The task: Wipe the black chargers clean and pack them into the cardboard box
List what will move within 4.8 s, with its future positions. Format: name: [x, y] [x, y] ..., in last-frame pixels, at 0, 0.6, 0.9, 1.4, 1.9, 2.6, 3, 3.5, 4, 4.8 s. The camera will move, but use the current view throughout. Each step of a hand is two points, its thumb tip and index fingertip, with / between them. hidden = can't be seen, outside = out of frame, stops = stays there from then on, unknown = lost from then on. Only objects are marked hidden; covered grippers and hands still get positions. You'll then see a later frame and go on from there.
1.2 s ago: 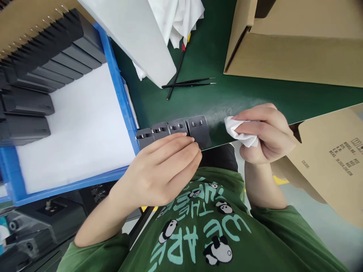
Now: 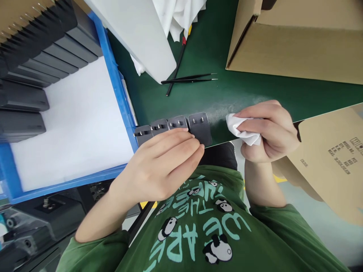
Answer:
white wiping cloth: [242, 129] [242, 129] [242, 129] [242, 129] [242, 129] [227, 109] [193, 110] hidden hidden [125, 122]
left hand: [191, 154]/[200, 155] [194, 154]/[200, 157] [191, 155]/[199, 156] [197, 151]/[203, 148] [201, 170]/[199, 171] [198, 156]/[212, 142] [196, 155]/[212, 141] [198, 153]/[211, 141] [198, 151]/[212, 140] [189, 155]/[211, 142]
right hand: [248, 126]/[236, 130] [249, 126]/[236, 130] [248, 126]/[235, 130] [249, 126]/[235, 129] [248, 126]/[235, 129] [233, 107]/[223, 106] [207, 114]/[183, 115] unknown

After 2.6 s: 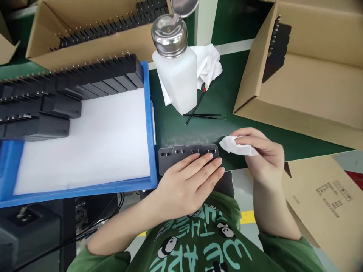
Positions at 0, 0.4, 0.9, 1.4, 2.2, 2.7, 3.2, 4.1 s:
white wiping cloth: [236, 147] [213, 144] [167, 6] [170, 18] [157, 144] [167, 144] [179, 141] [214, 126]
left hand: [212, 180]/[223, 170] [211, 179]/[223, 169] [212, 178]/[222, 169] [212, 176]/[222, 168] [204, 179]/[222, 170] [203, 179]/[223, 168] [203, 178]/[223, 168] [201, 176]/[221, 167]
right hand: [240, 145]/[235, 145] [222, 148]/[206, 147] [169, 38]/[159, 28] [171, 34]/[164, 43] [162, 143]/[157, 157] [173, 147]/[174, 155] [188, 147]/[184, 152] [220, 132]/[208, 139]

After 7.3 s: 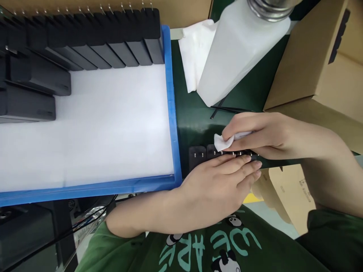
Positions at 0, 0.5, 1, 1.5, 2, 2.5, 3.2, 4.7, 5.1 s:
white wiping cloth: [226, 141] [234, 142] [240, 141] [228, 140] [200, 144] [211, 144] [346, 120] [253, 169] [256, 168]
left hand: [242, 180]/[259, 169] [241, 182]/[259, 170] [238, 183]/[259, 171] [243, 188]/[259, 172] [242, 185]/[259, 172] [243, 184]/[260, 172] [255, 222]/[292, 190] [243, 167]/[247, 148] [241, 167]/[247, 149]
right hand: [238, 146]/[229, 155] [249, 147]/[238, 154] [256, 146]/[242, 156] [239, 148]/[227, 155] [207, 152]/[207, 160] [223, 151]/[218, 158] [280, 156]/[264, 149] [264, 179]/[262, 190] [260, 178]/[262, 190]

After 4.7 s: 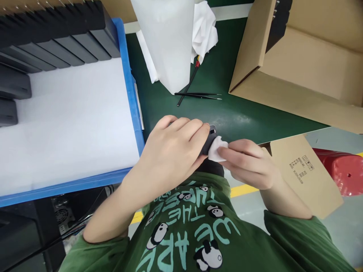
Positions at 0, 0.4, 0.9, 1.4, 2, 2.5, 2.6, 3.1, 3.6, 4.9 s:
white wiping cloth: [217, 150] [221, 149] [222, 149] [231, 147] [202, 154] [174, 158] [204, 151] [205, 149] [167, 158] [164, 165]
pair of black chargers: [163, 140] [163, 140] [163, 140] [163, 140] [171, 148] [169, 148] [175, 148] [164, 150] [167, 144] [169, 146]
left hand: [204, 148]/[207, 129] [203, 148]/[207, 130] [202, 148]/[208, 129] [196, 158]/[196, 117] [181, 155]/[181, 128] [175, 152]/[180, 130] [182, 157]/[180, 131] [174, 162]/[164, 120] [165, 157]/[163, 132] [164, 156]/[164, 132]
right hand: [227, 158]/[225, 169] [224, 157]/[227, 169] [228, 156]/[230, 170] [236, 156]/[231, 165] [211, 165]/[196, 170] [184, 171]/[169, 168] [208, 165]/[189, 162] [211, 162]/[190, 162] [170, 170]/[153, 167] [175, 177]/[149, 181]

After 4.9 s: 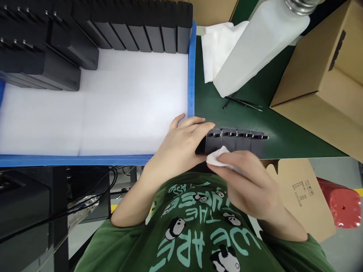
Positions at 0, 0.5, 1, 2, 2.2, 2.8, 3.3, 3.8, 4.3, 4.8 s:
white wiping cloth: [218, 157] [203, 141] [304, 144] [277, 130] [272, 128] stops
pair of black chargers: [220, 141] [220, 135] [220, 142] [228, 158] [217, 186] [203, 182] [207, 194] [193, 169] [198, 165] [204, 171]
pair of black chargers: [251, 144] [251, 144] [251, 144] [285, 151] [278, 176] [267, 188] [274, 192] [263, 182] [262, 182] [259, 182]
left hand: [208, 150]/[215, 128] [201, 145]/[214, 119] [209, 155]/[215, 124] [250, 166]/[229, 136] [186, 166]/[212, 148] [167, 138]/[224, 169] [186, 164]/[224, 169] [163, 130]/[218, 158] [168, 130]/[221, 156] [167, 133]/[217, 157]
right hand: [231, 170]/[214, 167] [216, 155]/[200, 143] [307, 144]/[307, 129] [313, 164]/[280, 121] [347, 155]/[261, 140] [313, 164]/[247, 153] [323, 166]/[249, 154] [307, 156]/[244, 148] [305, 157]/[248, 146] [298, 159]/[244, 146]

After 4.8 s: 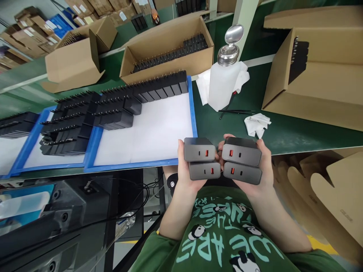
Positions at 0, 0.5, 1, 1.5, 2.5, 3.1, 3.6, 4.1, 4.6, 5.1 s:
pair of black chargers: [202, 159] [201, 163] [197, 161] [199, 150] [196, 147] [199, 164] [196, 151] [217, 164] [243, 151] [267, 143]
pair of black chargers: [242, 161] [250, 149] [235, 136] stops
left hand: [176, 138]/[209, 148] [170, 143]/[199, 142] [171, 148]/[194, 144] [180, 138]/[201, 141] [172, 132]/[201, 140] [171, 142]/[206, 148] [167, 141]/[199, 141] [232, 176]/[206, 146] [261, 235]/[213, 140] [180, 156]/[178, 139]
right hand: [259, 137]/[229, 138] [247, 149]/[250, 128] [228, 163]/[226, 139] [210, 185]/[203, 167] [202, 191]/[191, 183] [241, 162]/[231, 132] [216, 184]/[205, 170] [220, 176]/[231, 175] [245, 168]/[252, 133] [293, 149]/[242, 130]

